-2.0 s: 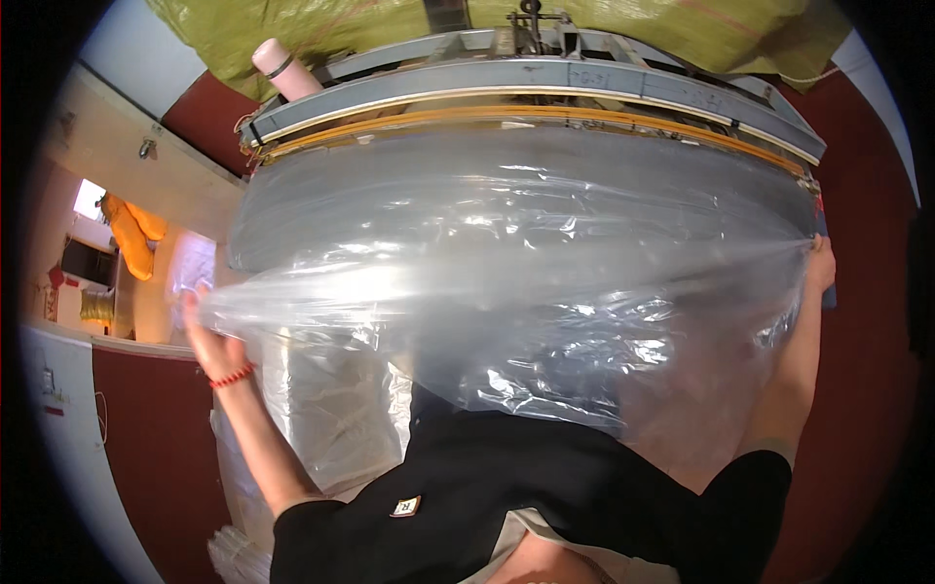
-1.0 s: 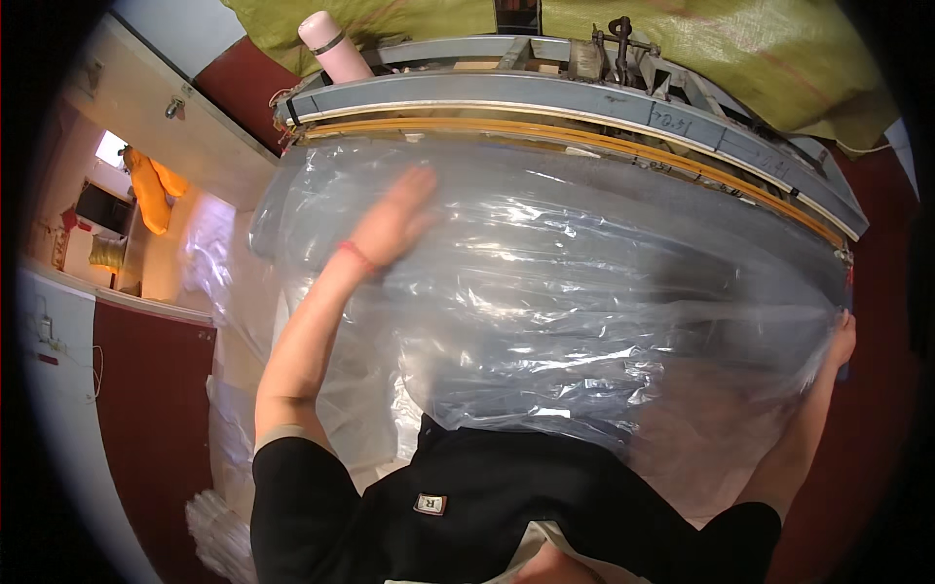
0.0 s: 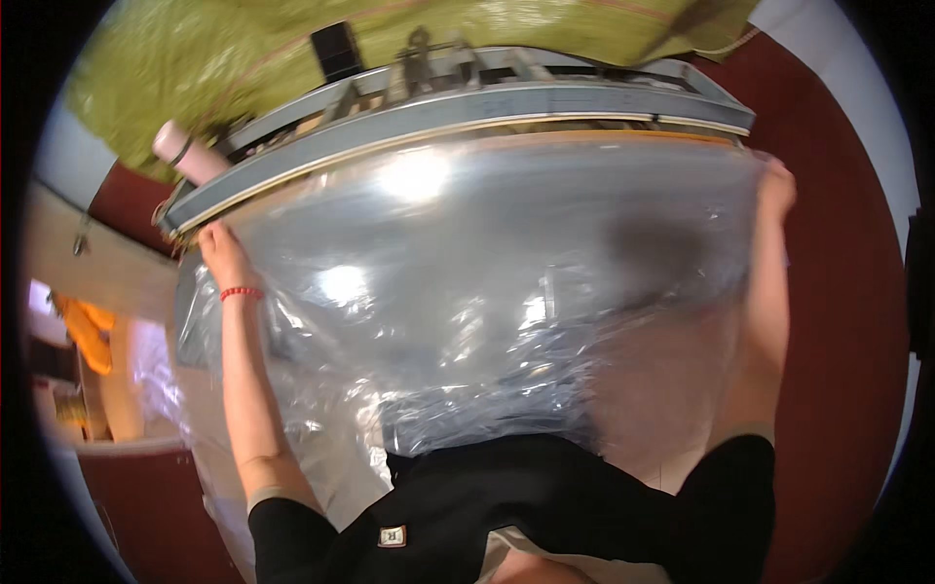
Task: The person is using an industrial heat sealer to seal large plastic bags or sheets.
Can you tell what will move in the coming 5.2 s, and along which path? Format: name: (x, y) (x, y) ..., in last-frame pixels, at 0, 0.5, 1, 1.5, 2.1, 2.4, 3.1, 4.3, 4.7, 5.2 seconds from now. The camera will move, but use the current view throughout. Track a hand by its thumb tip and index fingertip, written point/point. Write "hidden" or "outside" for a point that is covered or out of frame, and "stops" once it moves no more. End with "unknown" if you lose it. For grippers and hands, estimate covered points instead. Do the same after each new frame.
large clear plastic bag: (489, 299) (493, 277) (451, 295) (401, 342) (483, 319) (443, 335) (461, 339) (473, 297) (494, 275) (503, 276)
left hand: (219, 221)/(227, 228) (232, 215)/(233, 225) (225, 222)/(225, 220) (207, 324)/(188, 314) (255, 346)/(250, 328) (276, 283)/(266, 261) (342, 388)/(344, 380) (248, 224)/(255, 227) (236, 211)/(237, 220) (223, 220)/(227, 224)
right hand: (770, 160)/(765, 161) (713, 139)/(716, 147) (717, 113)/(725, 111) (523, 190)/(535, 192) (727, 215)/(734, 223) (725, 214)/(731, 222) (727, 213)/(736, 221) (755, 175)/(758, 175) (691, 133)/(692, 143) (741, 148)/(742, 143)

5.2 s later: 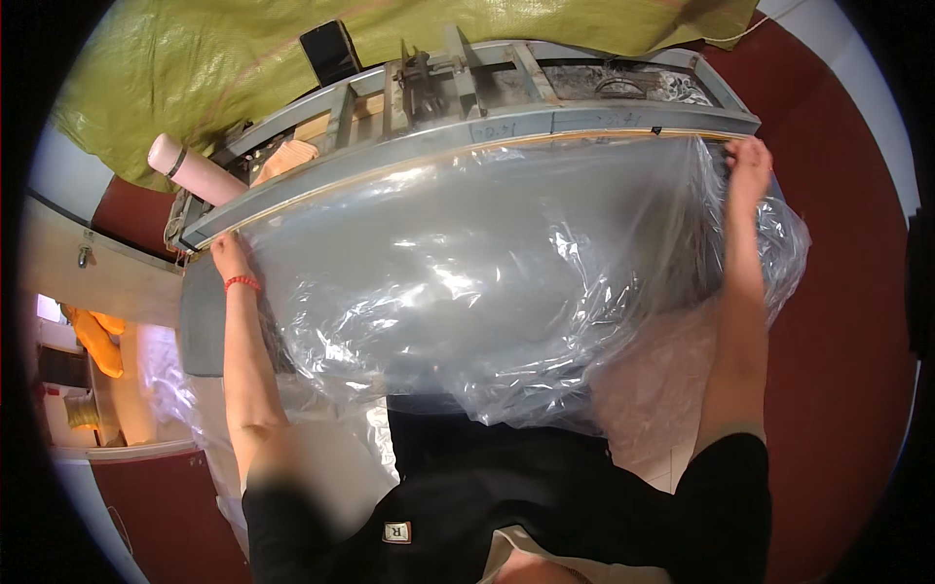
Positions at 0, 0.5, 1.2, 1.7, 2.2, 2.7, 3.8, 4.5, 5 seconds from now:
large clear plastic bag: (511, 285) (554, 305) (665, 341) (719, 404) hidden hidden hidden hidden hidden
large clear plastic bag: hidden hidden hidden (341, 429) (328, 441) (321, 465) (433, 411) (380, 327) (433, 322)
left hand: (227, 229)/(231, 232) (314, 384)/(310, 371) (494, 365)/(499, 347) (298, 380)/(288, 375) (266, 437)/(266, 436) (424, 460)/(422, 458) (398, 460)/(402, 438) (199, 339)/(187, 315) (256, 264)/(239, 253)
right hand: (752, 149)/(754, 143) (763, 371)/(760, 363) (804, 504)/(803, 493) (821, 386)/(814, 376) (664, 346)/(663, 328) (404, 432)/(373, 411) (820, 298)/(818, 286) (770, 239)/(766, 235) (794, 206)/(794, 207)

